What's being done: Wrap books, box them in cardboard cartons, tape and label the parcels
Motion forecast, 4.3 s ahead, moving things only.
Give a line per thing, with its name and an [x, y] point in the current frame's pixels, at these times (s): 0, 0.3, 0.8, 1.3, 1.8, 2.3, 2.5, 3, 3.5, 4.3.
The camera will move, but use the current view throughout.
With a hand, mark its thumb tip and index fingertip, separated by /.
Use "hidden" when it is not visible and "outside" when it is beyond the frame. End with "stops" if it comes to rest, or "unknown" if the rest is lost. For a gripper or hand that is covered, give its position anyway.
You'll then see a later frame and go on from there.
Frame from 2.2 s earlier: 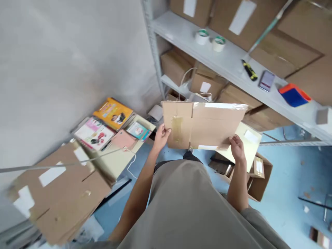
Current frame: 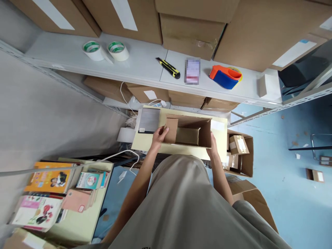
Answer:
left hand: [168, 127]/[166, 126] [169, 127]/[165, 126] [171, 140]/[172, 133] [177, 132]/[171, 114] [175, 130]/[174, 126] [173, 129]/[172, 122] [174, 128]/[170, 122] [171, 124]/[167, 118] [173, 125]/[168, 118] [210, 97]/[210, 92]
right hand: [211, 132]/[203, 126] [202, 131]/[202, 127] [212, 133]/[206, 130] [208, 134]/[214, 122] [207, 132]/[207, 129] [205, 130]/[205, 130] [206, 131]/[206, 131] [207, 127]/[205, 127] [207, 128]/[204, 126] [215, 80]/[223, 75]

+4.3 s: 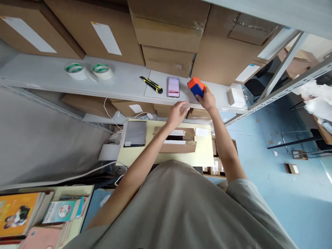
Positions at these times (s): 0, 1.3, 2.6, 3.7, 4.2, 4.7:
brown cardboard carton: [176, 140] [176, 140] [164, 140] [166, 141] [169, 140] [180, 138]
orange and blue tape dispenser: [197, 89] [166, 135] [154, 134] [166, 139] [179, 139] [181, 139]
left hand: [189, 108]/[189, 104] [153, 128]/[154, 131] [157, 141]/[157, 143] [167, 146]/[166, 141] [166, 148]/[163, 139] [176, 150]/[168, 135]
right hand: [193, 93]/[199, 90] [166, 143]/[174, 139] [148, 137]/[162, 137] [159, 142]/[174, 142] [173, 142]/[184, 141] [174, 141]/[180, 139]

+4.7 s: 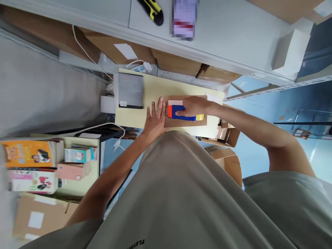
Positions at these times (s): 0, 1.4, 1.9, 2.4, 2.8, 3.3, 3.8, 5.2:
brown cardboard carton: [184, 112] [167, 108] [166, 108] [166, 107] [166, 106] [173, 102] stops
orange and blue tape dispenser: [184, 113] [221, 118] [217, 118] [208, 116] [203, 114] [243, 45] [241, 30] [241, 30]
left hand: [177, 123]/[169, 102] [147, 103]/[141, 112] [146, 103]/[140, 110] unknown
right hand: [175, 115]/[183, 112] [214, 120]/[226, 123] [213, 120]/[222, 123] [205, 117]/[211, 118] [201, 116]/[206, 116] [238, 55]/[243, 53] [223, 62]/[240, 48] [193, 116]/[191, 116]

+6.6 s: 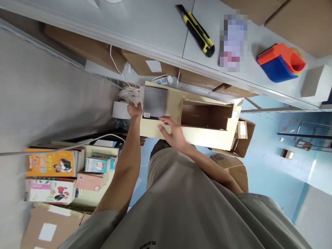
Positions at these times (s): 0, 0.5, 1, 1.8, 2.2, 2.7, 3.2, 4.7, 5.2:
brown cardboard carton: [206, 116] [206, 116] [206, 116] [206, 116] [206, 116] [206, 116] [206, 116] [199, 114] [199, 114]
gray wrapped book: hidden [155, 103] [151, 103] [227, 116] [210, 118] [201, 120] [202, 123] hidden hidden
right hand: [161, 124]/[159, 118] [163, 108]/[165, 108] unknown

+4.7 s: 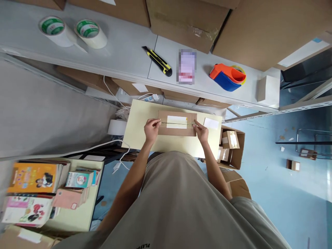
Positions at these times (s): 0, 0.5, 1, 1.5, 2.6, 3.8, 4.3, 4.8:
brown cardboard carton: [177, 124] [176, 124] [177, 123] [177, 123] [177, 123] [164, 124] [151, 124] [161, 127]
orange and blue tape dispenser: [228, 77] [228, 77] [226, 77] [205, 102] [165, 142] [157, 117] [159, 118] [157, 120]
left hand: [159, 122]/[160, 121] [157, 122]/[160, 121] [203, 92]/[207, 89] [193, 118]/[194, 114] [158, 132]/[161, 134] [158, 122]/[159, 124] [160, 128]/[158, 123] [169, 126]/[166, 118]
right hand: [194, 125]/[194, 121] [194, 124]/[193, 122] [221, 84]/[228, 74] [200, 105]/[205, 104] [163, 147]/[173, 145] [149, 119]/[166, 116] [152, 120]/[168, 116] [151, 123]/[165, 118]

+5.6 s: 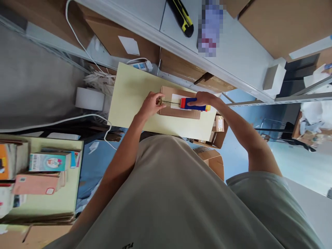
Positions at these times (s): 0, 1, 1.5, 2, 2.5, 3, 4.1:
brown cardboard carton: [179, 103] [184, 103] [186, 104] [192, 110] [176, 122] stops
orange and blue tape dispenser: [194, 104] [213, 111] [206, 108] [209, 108] [199, 130] [187, 135] [193, 146]
left hand: [166, 105]/[163, 97] [160, 98]/[156, 98] [161, 98]/[156, 98] [164, 100]/[161, 100] [154, 124]/[152, 122] [150, 129]/[144, 122] [188, 158]/[186, 153]
right hand: [185, 107]/[196, 105] [207, 111]/[213, 111] [199, 105]/[201, 109] [209, 105]/[206, 112] [201, 129]/[196, 133] [185, 135]/[186, 136] [191, 155]/[193, 147]

